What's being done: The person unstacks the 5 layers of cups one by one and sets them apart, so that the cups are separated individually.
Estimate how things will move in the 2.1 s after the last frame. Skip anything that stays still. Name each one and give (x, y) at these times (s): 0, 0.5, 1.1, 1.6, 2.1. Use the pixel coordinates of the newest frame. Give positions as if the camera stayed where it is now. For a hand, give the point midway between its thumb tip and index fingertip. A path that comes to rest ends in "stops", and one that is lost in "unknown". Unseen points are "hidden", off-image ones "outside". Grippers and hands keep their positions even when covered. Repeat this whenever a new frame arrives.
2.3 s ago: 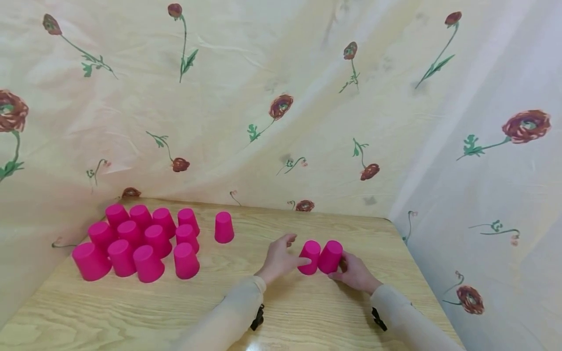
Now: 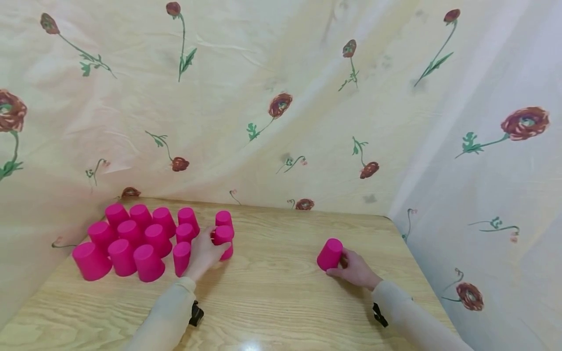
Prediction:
pink plastic cup: (330, 254) (327, 254) (277, 260) (241, 268) hidden
right hand: (338, 262) (334, 261) (285, 266) (249, 272) unknown

